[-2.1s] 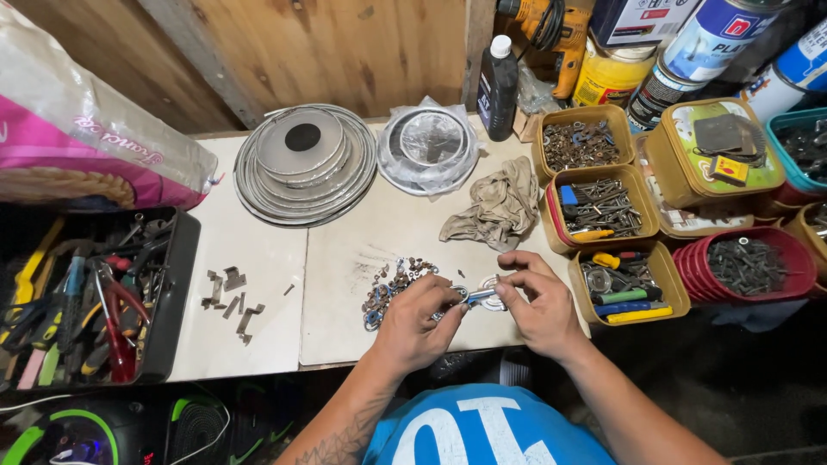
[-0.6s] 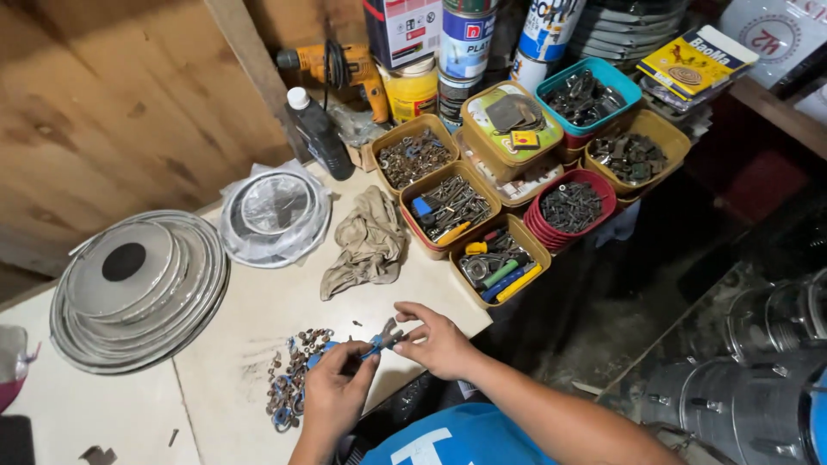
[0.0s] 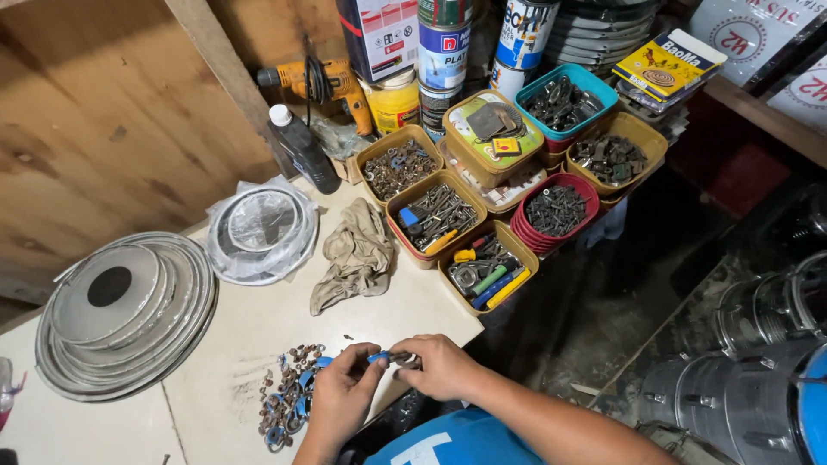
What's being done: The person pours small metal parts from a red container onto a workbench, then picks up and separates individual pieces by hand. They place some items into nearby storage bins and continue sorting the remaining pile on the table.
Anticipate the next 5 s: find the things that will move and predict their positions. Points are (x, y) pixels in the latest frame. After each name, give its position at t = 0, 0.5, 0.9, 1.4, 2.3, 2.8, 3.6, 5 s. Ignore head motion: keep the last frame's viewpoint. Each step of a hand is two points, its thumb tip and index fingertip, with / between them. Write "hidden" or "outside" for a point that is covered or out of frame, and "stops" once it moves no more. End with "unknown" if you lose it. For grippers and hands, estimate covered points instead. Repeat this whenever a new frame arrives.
metal clamp with blue oval cap: (392, 357) (392, 341) (470, 262) (514, 261) (560, 235) (493, 253) (358, 334) (358, 334)
left hand: (382, 361)/(381, 356) (374, 342)/(370, 336) (372, 342)/(370, 334) (377, 351)/(374, 345) (394, 353)/(391, 349) (378, 386)/(373, 384) (358, 408)/(351, 404) (335, 386)/(320, 360)
right hand: (397, 372)/(390, 351) (406, 362)/(400, 360) (475, 272)/(462, 279) (507, 281)/(507, 281) (559, 251)/(551, 254) (487, 279)/(495, 281) (470, 301)/(465, 297) (350, 354)/(345, 343)

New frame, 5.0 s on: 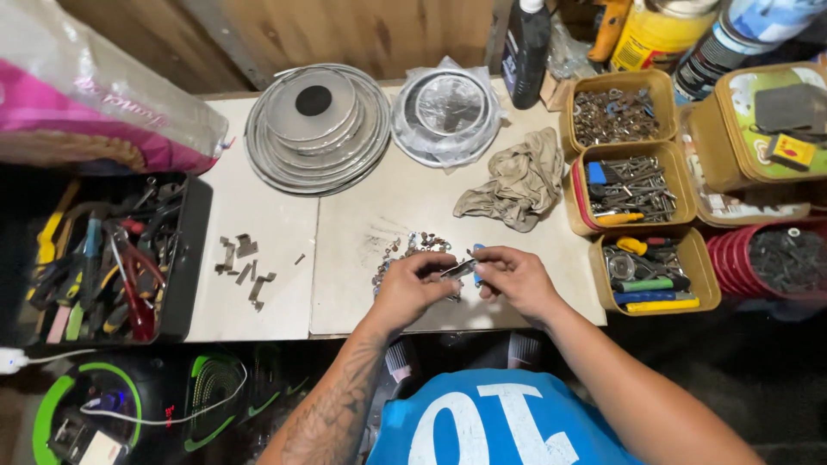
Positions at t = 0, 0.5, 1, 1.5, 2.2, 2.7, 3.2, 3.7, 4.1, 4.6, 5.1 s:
blue rectangular metal latch: (459, 269) (458, 278) (474, 277) (525, 288) (515, 279) (493, 277) (471, 288) (449, 299) (463, 297) (472, 296) (479, 317)
handful of blue and silver metal latches: hidden hidden hidden hidden hidden hidden (399, 274) (405, 275) (395, 285) (391, 286) (420, 294)
left hand: (457, 289)/(452, 260) (454, 295)/(444, 270) (431, 270)/(430, 265) (430, 293)/(424, 284) (401, 255)/(398, 250) (426, 263)/(424, 259) (405, 287)/(398, 288) (418, 290)/(413, 287) (397, 278)/(397, 277) (388, 264)/(399, 266) (425, 305)/(419, 297)
right hand: (478, 270)/(475, 257) (481, 278)/(480, 269) (488, 278)/(489, 261) (530, 274)/(520, 262) (498, 280)/(501, 277) (476, 280)/(475, 274) (423, 310)/(423, 288) (443, 305)/(441, 290) (452, 272)/(442, 275) (465, 276)/(455, 274) (469, 302)/(468, 299)

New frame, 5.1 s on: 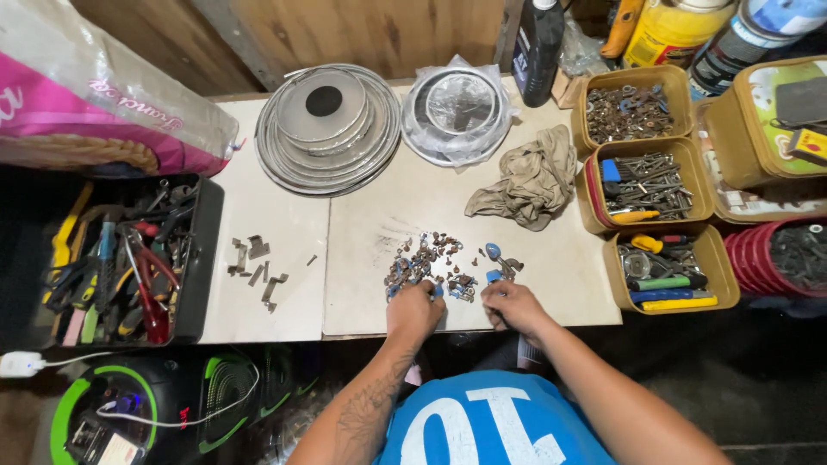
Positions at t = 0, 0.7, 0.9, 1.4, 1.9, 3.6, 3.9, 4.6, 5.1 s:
blue rectangular metal latch: (495, 314) (546, 306) (591, 310) (742, 322) outside hidden hidden hidden hidden
handful of blue and silver metal latches: (434, 292) (528, 282) (575, 278) (689, 267) outside outside hidden hidden hidden
left hand: (440, 302)/(434, 294) (539, 292)/(529, 290) (588, 288)/(580, 288) (691, 265)/(678, 273) outside (430, 299)/(426, 290) (391, 320)/(391, 314) (412, 315)/(407, 298) (402, 311)/(392, 297)
right hand: (484, 300)/(482, 297) (541, 269)/(534, 281) (586, 271)/(582, 284) (752, 289)/(737, 298) outside (587, 315)/(590, 311) (531, 321)/(534, 315) (469, 310)/(468, 302) (436, 306)/(430, 292)

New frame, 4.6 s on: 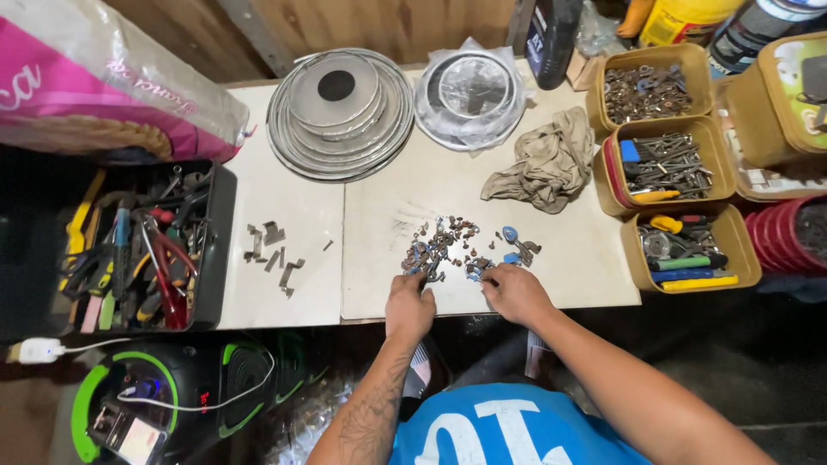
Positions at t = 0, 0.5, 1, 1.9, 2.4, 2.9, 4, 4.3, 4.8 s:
left hand: (428, 290)/(422, 274) (417, 288)/(407, 274) (419, 279)/(414, 275) (447, 280)/(442, 274) (442, 276)/(444, 271) (451, 272)/(447, 263) (479, 276)/(474, 270) (477, 275)/(471, 274) (466, 269)/(463, 271)
right hand: (484, 284)/(483, 278) (452, 280)/(445, 267) (450, 268)/(449, 263) (451, 243)/(456, 235) (485, 220)/(490, 218) (544, 229)/(540, 240) (522, 269)/(524, 252) (511, 268)/(509, 258) (499, 269)/(499, 261)

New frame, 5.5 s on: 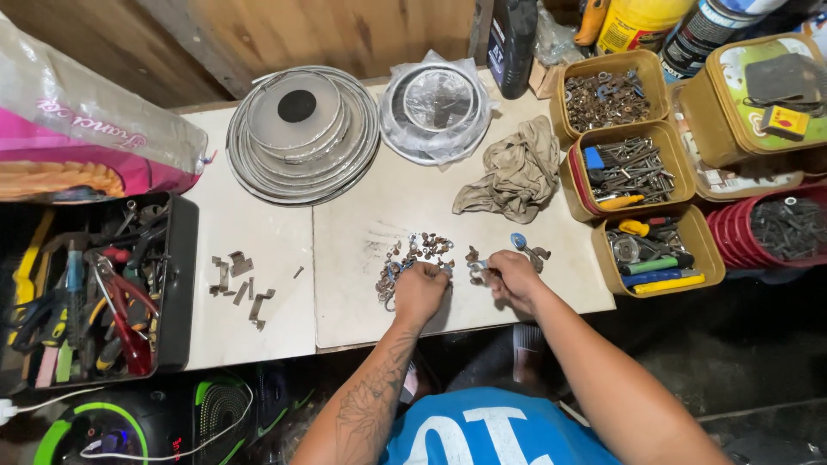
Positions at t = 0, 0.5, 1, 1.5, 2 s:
left hand: (444, 273)/(440, 276) (461, 260)/(458, 263) (429, 265)/(427, 269) (455, 294)/(458, 299) (441, 275)/(438, 276)
right hand: (487, 261)/(487, 267) (464, 259)/(467, 256) (461, 257)/(465, 257) (466, 271)/(470, 267) (465, 269)/(465, 265)

